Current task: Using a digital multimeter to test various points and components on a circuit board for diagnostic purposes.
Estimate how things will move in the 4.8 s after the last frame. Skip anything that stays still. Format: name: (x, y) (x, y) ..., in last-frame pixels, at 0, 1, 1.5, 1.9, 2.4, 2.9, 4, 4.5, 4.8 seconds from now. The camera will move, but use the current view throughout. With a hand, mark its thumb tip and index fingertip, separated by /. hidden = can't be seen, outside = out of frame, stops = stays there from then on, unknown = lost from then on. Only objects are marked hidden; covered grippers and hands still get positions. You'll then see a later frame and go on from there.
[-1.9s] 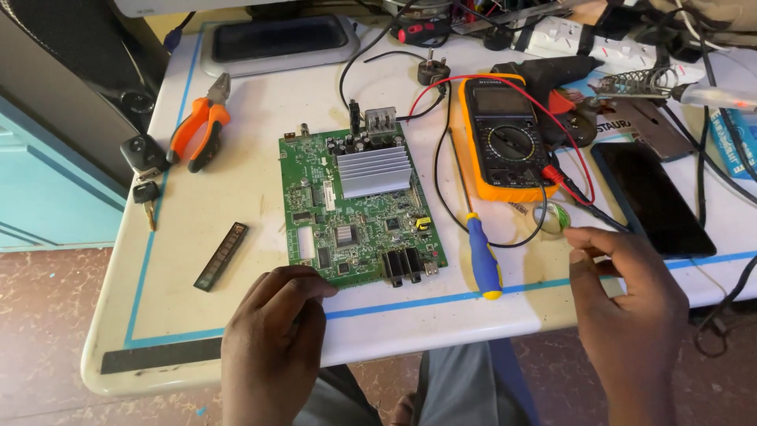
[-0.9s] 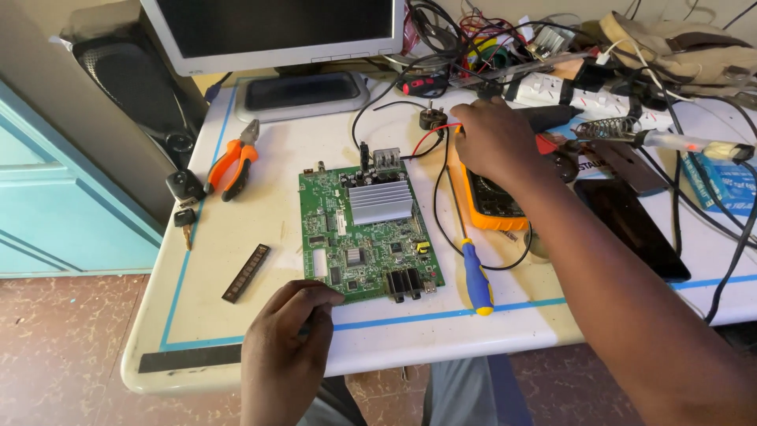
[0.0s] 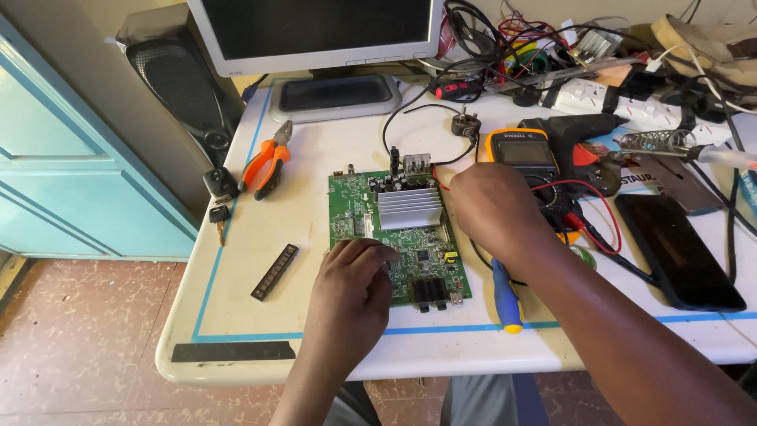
red multimeter test lead: (554, 185) (468, 280) (594, 273) (523, 283) (510, 278) (499, 272) (508, 302) (494, 311) (522, 272)
black multimeter test lead: (477, 251) (503, 294) (413, 351) (588, 374) (461, 376) (356, 407) (441, 398) (435, 399) (431, 395)
left hand: (377, 278)/(397, 261) (378, 302)/(395, 229) (339, 254)/(355, 241) outside/(527, 420) (397, 396)/(423, 366) (404, 327)/(419, 314) (438, 390)/(437, 396) (432, 390)/(426, 398) (387, 355)/(385, 353)
right hand: (483, 205)/(456, 196) (421, 355)/(407, 342) (610, 308)/(600, 295) (502, 341)/(471, 320) (507, 352)/(512, 373) (471, 323)/(458, 307) (471, 375)/(440, 340) (477, 409)/(441, 364) (493, 321)/(478, 315)

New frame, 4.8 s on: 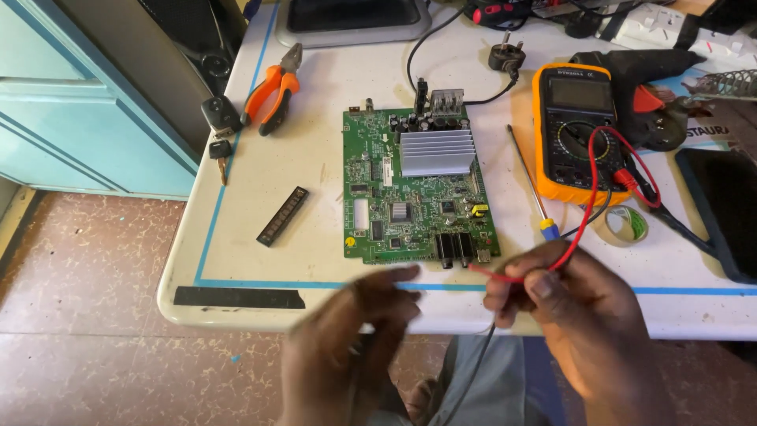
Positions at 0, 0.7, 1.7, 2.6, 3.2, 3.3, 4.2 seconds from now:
red multimeter test lead: (580, 231) (514, 206) (503, 193) (502, 196) (502, 198) (503, 197) (507, 193)
black multimeter test lead: (473, 369) (320, 374) (310, 349) (337, 379) stops
left hand: (411, 313)/(410, 312) (353, 247)/(358, 239) (347, 247)/(350, 246) (345, 249)/(348, 248) (347, 250)/(347, 249) (345, 251)/(347, 250) (354, 243)/(349, 249)
right hand: (535, 284)/(515, 275) (420, 241)/(423, 233) (399, 243)/(398, 238) (396, 248)/(396, 239) stops

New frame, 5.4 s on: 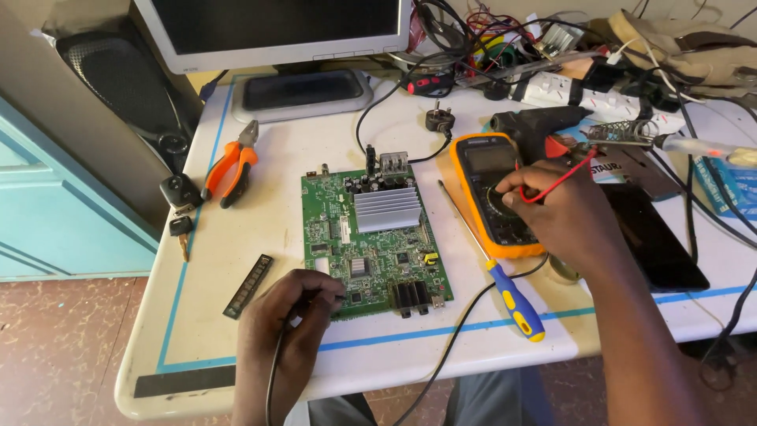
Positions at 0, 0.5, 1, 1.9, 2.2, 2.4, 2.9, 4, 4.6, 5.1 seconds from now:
red multimeter test lead: (570, 173) (719, 250) (658, 342) (617, 407) (706, 305) (691, 304) (636, 321) (638, 323) (509, 408) outside
black multimeter test lead: (432, 379) (438, 372) (430, 395) (446, 408) (466, 392) (483, 384) (490, 373) (495, 375) (270, 379) outside
blue and yellow screwdriver: (492, 267) (492, 267) (467, 304) (470, 334) (688, 173) (668, 154) (659, 161) (682, 172) (362, 278) (291, 258)
orange digital multimeter: (499, 193) (496, 213) stops
left hand: (325, 299)/(342, 294) (327, 301)/(344, 294) (331, 306)/(361, 297) (353, 305)/(359, 289) (344, 294)/(365, 273) (345, 291)/(366, 275) (345, 292)/(366, 280) (348, 292)/(367, 282) (317, 275)/(332, 260) (283, 272)/(286, 253)
right hand: (508, 198)/(504, 193) (584, 307)/(557, 300) (482, 356)/(460, 361) (372, 318)/(360, 294) (573, 171)/(546, 174) (572, 161)/(558, 171) (564, 166)/(556, 178) (581, 168)/(567, 176) (393, 342)/(429, 362) (314, 320)/(309, 322)

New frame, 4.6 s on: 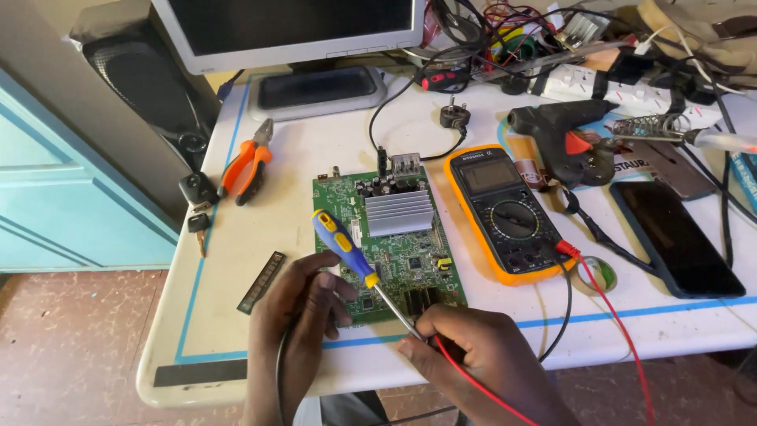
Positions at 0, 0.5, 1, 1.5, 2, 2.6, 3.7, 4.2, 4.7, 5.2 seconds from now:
red multimeter test lead: (520, 417) outside (470, 413) (497, 396) (510, 402) (542, 374) (509, 378) (517, 381) (516, 378) (566, 400)
black multimeter test lead: (279, 379) outside outside outside (365, 410) (317, 411) outside outside outside outside
blue and yellow screwdriver: (371, 279) (302, 257) (289, 228) (333, 217) stops
green circuit board: (386, 243) (386, 243) (416, 242) stops
left hand: (325, 276)/(342, 260) (292, 272)/(296, 253) (295, 279)/(312, 267) (424, 350)/(426, 269) (433, 337)/(436, 272) (393, 293)/(406, 297) (415, 311)/(413, 321) (417, 318)/(417, 321) (409, 310)/(414, 314) (398, 294)/(399, 302)
right hand: (402, 344)/(439, 366) (321, 321)/(317, 323) (383, 328)/(387, 330) (413, 346)/(404, 312) (417, 332)/(434, 344) (452, 306)/(450, 288) (423, 321)/(429, 315) (421, 321)/(426, 316) (425, 320)/(422, 303) (458, 283)/(436, 288)

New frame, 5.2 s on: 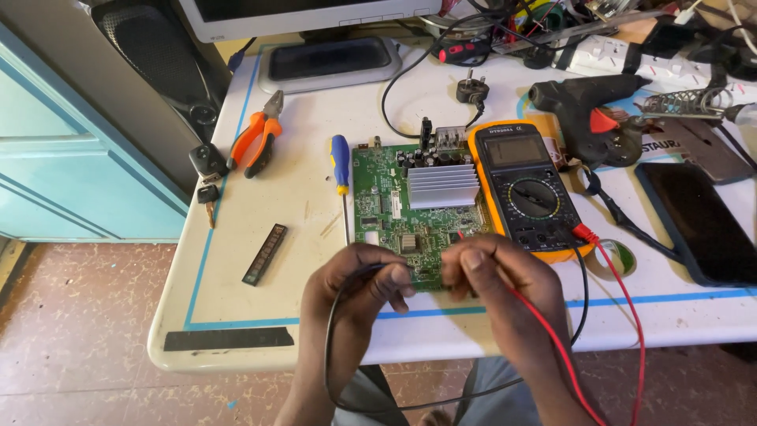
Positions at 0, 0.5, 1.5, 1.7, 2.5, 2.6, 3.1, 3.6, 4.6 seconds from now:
red multimeter test lead: (574, 381) (564, 349) (556, 359) (556, 359) (555, 358) (555, 357) (555, 361) (559, 362) (578, 378)
black multimeter test lead: (378, 411) (406, 368) (406, 370) (407, 370) (405, 368) (405, 367) (406, 367) (410, 371) (415, 377)
left hand: (403, 268)/(404, 277) (404, 213)/(408, 217) (399, 213)/(407, 221) (401, 213)/(407, 220) (406, 211)/(412, 220) (408, 211)/(412, 221) (409, 213)/(414, 220) (409, 214)/(414, 221) (387, 231)/(395, 227)
right hand: (466, 259)/(443, 264) (444, 220)/(430, 218) (443, 223)/(428, 219) (441, 224)/(427, 219) (447, 224)/(432, 219) (448, 226)/(432, 220) (447, 225)/(432, 221) (446, 222)/(431, 218) (470, 221)/(453, 215)

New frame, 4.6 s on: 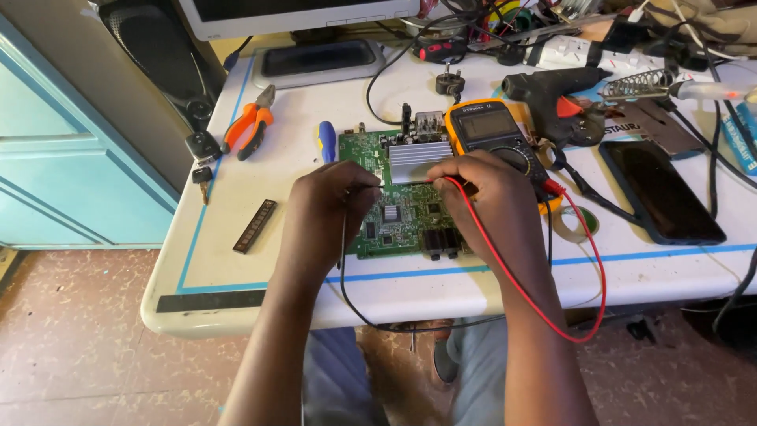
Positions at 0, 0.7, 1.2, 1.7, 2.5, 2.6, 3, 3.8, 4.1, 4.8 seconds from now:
red multimeter test lead: (544, 319) (477, 237) (457, 243) stops
black multimeter test lead: (396, 330) (363, 260) (508, 195) (513, 197) stops
left hand: (369, 196)/(375, 193) (385, 214)/(388, 216) (388, 213)/(388, 222) (387, 215)/(389, 222) (394, 216)/(392, 225) (396, 216)/(393, 226) (392, 213)/(392, 222) stops
right hand: (443, 184)/(429, 180) (435, 207)/(433, 208) (436, 230)/(423, 219) (436, 228)/(425, 218) (436, 227)/(424, 216) (436, 228)/(424, 217) (437, 228)/(424, 215) (437, 231)/(424, 219) (438, 231)/(425, 218) (433, 228)/(421, 219)

